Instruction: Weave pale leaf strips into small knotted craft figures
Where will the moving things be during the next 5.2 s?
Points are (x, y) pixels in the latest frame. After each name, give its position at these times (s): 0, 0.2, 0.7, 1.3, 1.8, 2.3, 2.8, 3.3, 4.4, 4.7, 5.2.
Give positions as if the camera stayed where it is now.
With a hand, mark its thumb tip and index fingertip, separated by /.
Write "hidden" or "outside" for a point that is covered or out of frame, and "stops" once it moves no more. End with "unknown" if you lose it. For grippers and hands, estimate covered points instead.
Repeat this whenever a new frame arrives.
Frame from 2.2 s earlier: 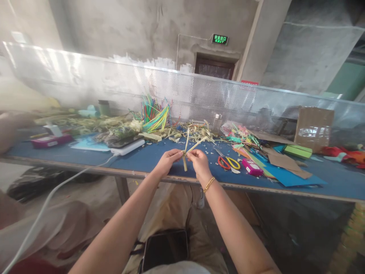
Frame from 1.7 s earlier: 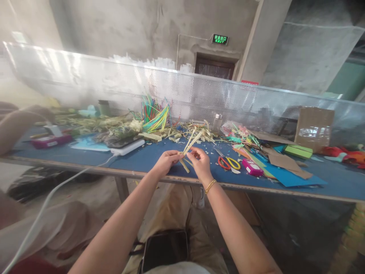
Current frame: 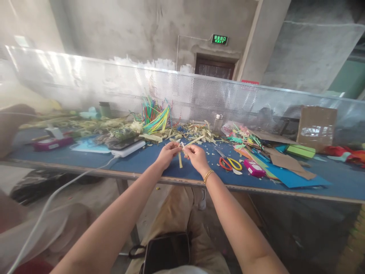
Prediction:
pale woven leaf strips: (182, 148) (182, 149) (184, 151) (186, 151) (189, 157) (183, 149) (183, 149) (183, 148) (182, 148) (178, 146) (181, 147)
left hand: (183, 148)/(179, 147) (184, 150)/(180, 148) (185, 153)/(181, 150) (186, 154)/(184, 153) (191, 160)/(190, 160) (186, 151)/(184, 152) (184, 150)/(183, 151) (185, 151)/(180, 153) (184, 150)/(180, 153) (180, 146)/(177, 151) (182, 147)/(178, 153)
right hand: (184, 149)/(182, 152) (185, 153)/(184, 157) (187, 154)/(185, 157) (187, 146)/(188, 150) (188, 133)/(189, 135) (189, 141)/(187, 141) (192, 145)/(189, 146) (188, 150)/(187, 149) (183, 155)/(185, 159) (182, 159)/(185, 162) (185, 152)/(186, 151)

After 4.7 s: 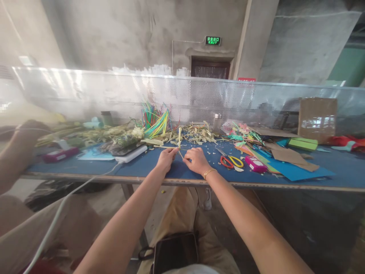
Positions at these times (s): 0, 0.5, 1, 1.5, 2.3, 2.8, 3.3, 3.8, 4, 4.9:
pale woven leaf strips: (179, 148) (182, 149) (181, 152) (183, 153) (186, 152) (185, 150) (183, 151) (178, 145) stops
left hand: (180, 148)/(178, 153) (182, 148)/(179, 155) (187, 152)/(181, 156) (186, 151)/(186, 154) (187, 153)/(186, 155) (186, 153)/(185, 152) (185, 152)/(184, 154) (179, 148)/(178, 147) stops
right hand: (183, 161)/(186, 163) (186, 153)/(187, 152) (186, 155)/(188, 159) (190, 149)/(190, 153) (194, 146)/(194, 153) (182, 145)/(188, 149) (177, 145)/(180, 147) (182, 145)/(185, 147) (180, 153)/(181, 154) (181, 156)/(179, 161)

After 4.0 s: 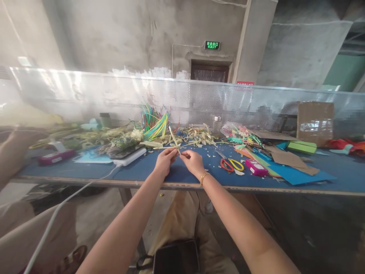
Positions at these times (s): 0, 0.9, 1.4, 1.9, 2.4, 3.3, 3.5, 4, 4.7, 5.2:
pale woven leaf strips: (178, 148) (178, 150) (177, 149) (181, 149) (184, 144) (186, 147) (186, 148) (185, 145) (185, 147) (187, 148)
left hand: (179, 150)/(177, 150) (180, 152)/(178, 149) (178, 150)/(177, 151) (183, 152)/(183, 151) (186, 143)/(183, 147) (188, 147)/(186, 151) (189, 147)/(186, 151) (186, 147)/(185, 148) (188, 145)/(188, 151) (189, 148)/(186, 151)
right hand: (180, 156)/(181, 157) (181, 159)/(179, 164) (179, 158)/(178, 164) (184, 148)/(184, 150) (184, 141)/(185, 144) (187, 143)/(190, 148) (188, 143)/(191, 148) (190, 142)/(191, 145) (189, 140)/(191, 143) (187, 142)/(186, 146)

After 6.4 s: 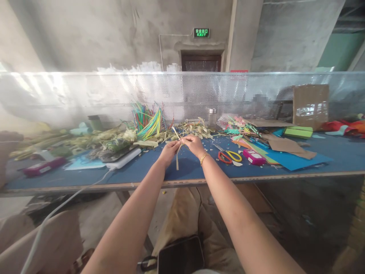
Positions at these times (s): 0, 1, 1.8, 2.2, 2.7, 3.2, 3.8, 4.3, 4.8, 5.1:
left hand: (183, 143)/(182, 147) (180, 140)/(180, 145) (185, 145)/(183, 148) (183, 145)/(183, 142) (182, 144)/(180, 142) (179, 142)/(178, 142) (179, 144)/(180, 145) (176, 142)/(177, 141) (176, 142)/(177, 141) (172, 142)/(173, 142)
right hand: (180, 140)/(180, 144) (182, 139)/(185, 142) (186, 137)/(189, 141) (187, 133)/(189, 139) (188, 133)/(188, 137) (180, 138)/(182, 145) (179, 142)/(181, 145) (181, 139)/(181, 143) (181, 143)/(179, 148) (178, 144)/(177, 146)

